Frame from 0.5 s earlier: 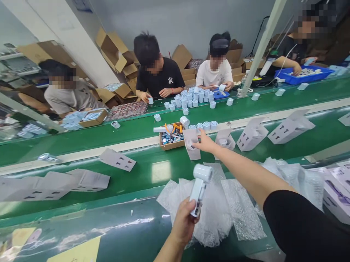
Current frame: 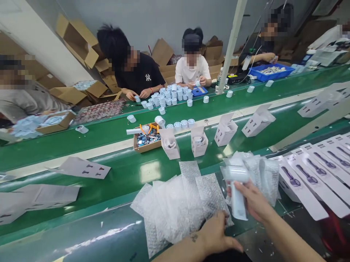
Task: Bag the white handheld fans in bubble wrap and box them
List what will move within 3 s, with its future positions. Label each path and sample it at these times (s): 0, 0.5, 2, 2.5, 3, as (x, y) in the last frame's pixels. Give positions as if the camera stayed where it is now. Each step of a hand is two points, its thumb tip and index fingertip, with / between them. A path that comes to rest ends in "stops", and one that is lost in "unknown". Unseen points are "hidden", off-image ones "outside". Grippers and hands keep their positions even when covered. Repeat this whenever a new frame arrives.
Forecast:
white product box: (85, 168) (85, 168) (85, 168) (93, 172) (129, 173)
white handheld fan: (238, 189) (256, 241) (105, 244) (82, 202) (67, 175)
bubble wrap bag: (213, 196) (222, 194) (98, 250) (81, 201) (71, 175)
left hand: (235, 244)/(227, 222) (220, 212)/(222, 215) (104, 232)/(111, 230) unknown
right hand: (233, 183)/(232, 178) (252, 234)/(237, 218) (127, 180)/(124, 182) (78, 165)/(81, 161) (129, 170)/(125, 163)

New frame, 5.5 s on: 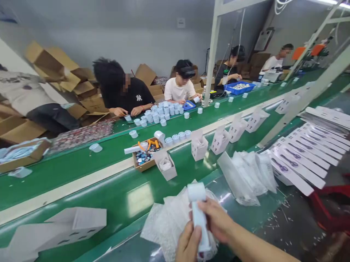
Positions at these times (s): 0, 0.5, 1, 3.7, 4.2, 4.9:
white handheld fan: (199, 213) (304, 214) (266, 220) hidden hidden outside
bubble wrap bag: hidden hidden (230, 211) hidden hidden outside
left hand: (202, 212)/(210, 222) (239, 194)/(242, 192) (233, 199)/(235, 203) unknown
right hand: (201, 205)/(196, 203) (303, 206)/(285, 199) (261, 203)/(251, 203) unknown

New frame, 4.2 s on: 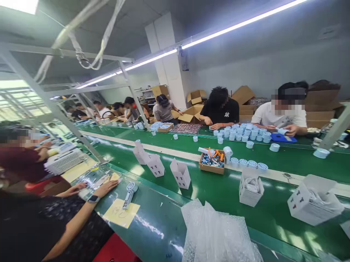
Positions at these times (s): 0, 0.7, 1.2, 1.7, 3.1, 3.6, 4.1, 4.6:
white product box: (180, 173) (180, 173) (197, 179) (209, 181) (226, 178) stops
white handheld fan: hidden (171, 201) (183, 161) (200, 167) hidden hidden hidden hidden
white handheld fan: (130, 194) (130, 194) (130, 194) (130, 194) (131, 199) (249, 238) outside outside
bubble wrap bag: hidden (172, 201) (184, 161) (200, 166) hidden hidden hidden hidden

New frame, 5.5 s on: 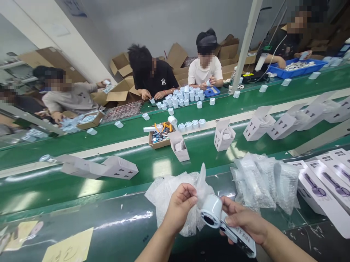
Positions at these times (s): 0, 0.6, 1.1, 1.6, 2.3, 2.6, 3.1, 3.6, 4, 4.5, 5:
white product box: (120, 168) (120, 168) (120, 168) (120, 168) (120, 168) (120, 168) (120, 168) (155, 165) (155, 164) (152, 153) (152, 153)
white handheld fan: (227, 224) (212, 242) (203, 235) (213, 241) (212, 249) (193, 256) (91, 208) (91, 162) (128, 151) hidden hidden
bubble wrap bag: (200, 191) (197, 196) (199, 186) (197, 195) (215, 229) (215, 236) (111, 204) (115, 159) (144, 150) hidden hidden
left hand: (199, 199)/(194, 194) (192, 231)/(203, 230) (190, 214)/(195, 207) (204, 226)/(207, 230) outside outside/(199, 236) (90, 208)/(95, 207) (102, 162)/(104, 164) (145, 156)/(142, 155) (162, 176)/(166, 174) (184, 229)/(183, 227)
right hand: (228, 224)/(216, 206) (210, 219)/(206, 211) (206, 209)/(210, 212) (212, 216)/(217, 217) (231, 254)/(232, 260) (227, 227)/(228, 239) (124, 156)/(123, 152) (147, 162)/(145, 157) (153, 167)/(150, 157) (165, 160)/(164, 148) (199, 214)/(194, 200)

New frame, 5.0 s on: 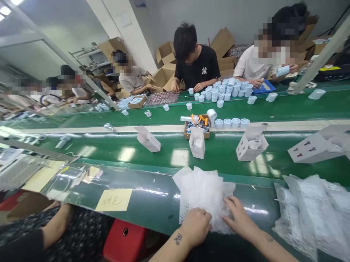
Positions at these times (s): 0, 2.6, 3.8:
white product box: (148, 139) (148, 147) (180, 141)
right hand: (225, 215)/(221, 200) (152, 147)/(153, 139) (224, 238)/(218, 197)

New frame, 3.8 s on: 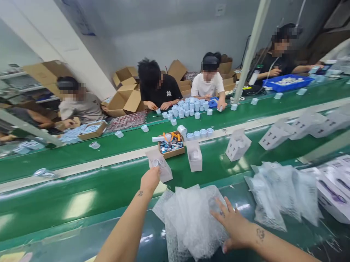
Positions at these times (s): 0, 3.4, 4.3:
white product box: (160, 164) outside outside
left hand: (160, 172)/(161, 173) outside (345, 220)/outside
right hand: (226, 256)/(210, 212) outside outside

